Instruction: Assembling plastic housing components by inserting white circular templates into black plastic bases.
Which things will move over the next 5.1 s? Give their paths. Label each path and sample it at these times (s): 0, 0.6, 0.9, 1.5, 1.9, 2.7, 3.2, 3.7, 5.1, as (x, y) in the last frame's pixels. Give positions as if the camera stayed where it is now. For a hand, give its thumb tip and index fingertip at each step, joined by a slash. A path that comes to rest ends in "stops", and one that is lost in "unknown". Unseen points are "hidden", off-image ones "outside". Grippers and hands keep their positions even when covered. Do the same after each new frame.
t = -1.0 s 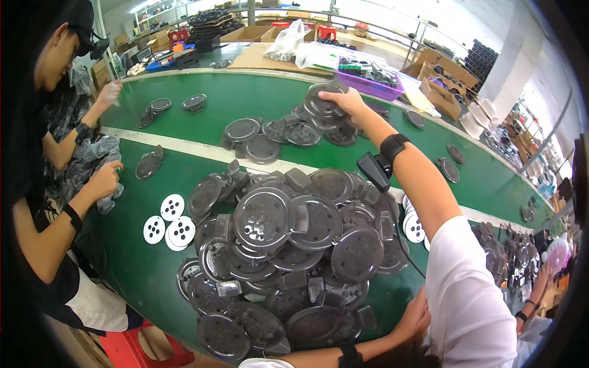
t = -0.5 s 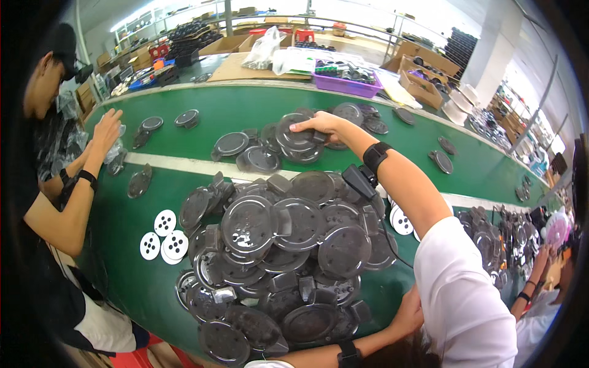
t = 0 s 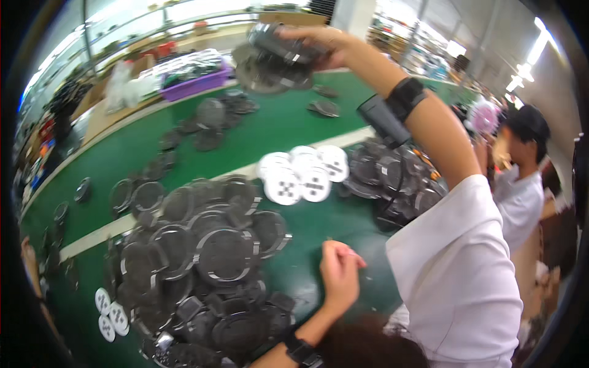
bunch of black plastic bases: (276, 59) (435, 166) (431, 172) hidden hidden hidden hidden hidden hidden
bunch of black plastic bases: (211, 114) (211, 114) (211, 114) (211, 114) (272, 103) (211, 166) (216, 156) (337, 38) (434, 161)
left hand: (353, 251)/(348, 252) (347, 252)/(341, 255) (347, 252)/(341, 254) (349, 255)/(341, 261) (355, 256)/(347, 261) (357, 255)/(350, 259) (358, 255)/(352, 259) (351, 255)/(346, 255) (338, 248)/(330, 250)
right hand: (282, 35)/(286, 43) (433, 157)/(447, 150) (443, 131)/(448, 121) (247, 99)/(260, 62) (276, 96)/(280, 92) (211, 162)/(190, 137) (213, 148)/(201, 136) (349, 25)/(339, 15) (464, 282)/(453, 280)

